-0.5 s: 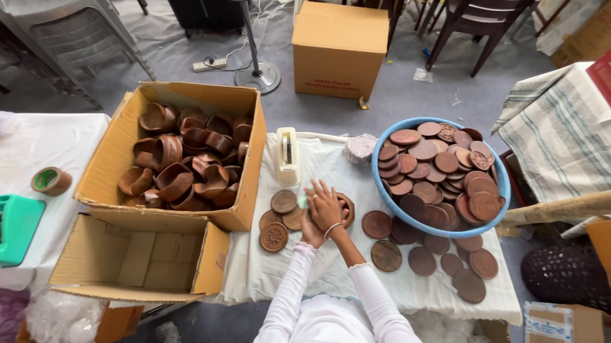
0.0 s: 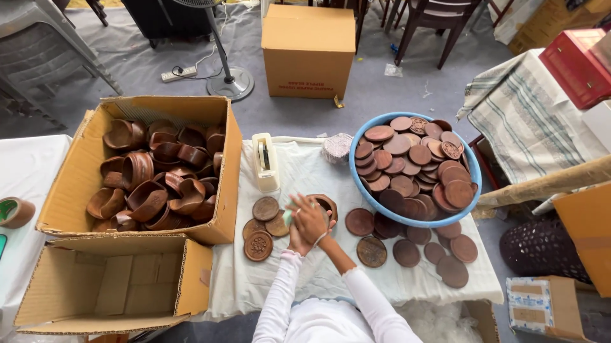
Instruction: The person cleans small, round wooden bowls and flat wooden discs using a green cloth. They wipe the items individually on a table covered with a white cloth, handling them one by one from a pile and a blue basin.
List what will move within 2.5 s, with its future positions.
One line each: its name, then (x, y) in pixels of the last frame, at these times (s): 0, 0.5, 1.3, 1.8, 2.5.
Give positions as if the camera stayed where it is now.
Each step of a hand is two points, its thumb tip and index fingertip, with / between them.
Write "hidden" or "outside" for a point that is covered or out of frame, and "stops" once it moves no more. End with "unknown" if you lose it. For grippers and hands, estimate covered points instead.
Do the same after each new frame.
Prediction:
green cloth: (289, 217) (299, 215) (289, 232) (287, 222) (310, 206)
left hand: (291, 211)/(313, 200) (291, 216)/(309, 207) (292, 214)/(304, 204) (283, 213)/(305, 203) (280, 214)/(297, 204)
right hand: (294, 214)/(286, 204) (298, 227)/(296, 209) (297, 236)/(289, 221) (292, 230)/(285, 214) (299, 224)/(297, 207)

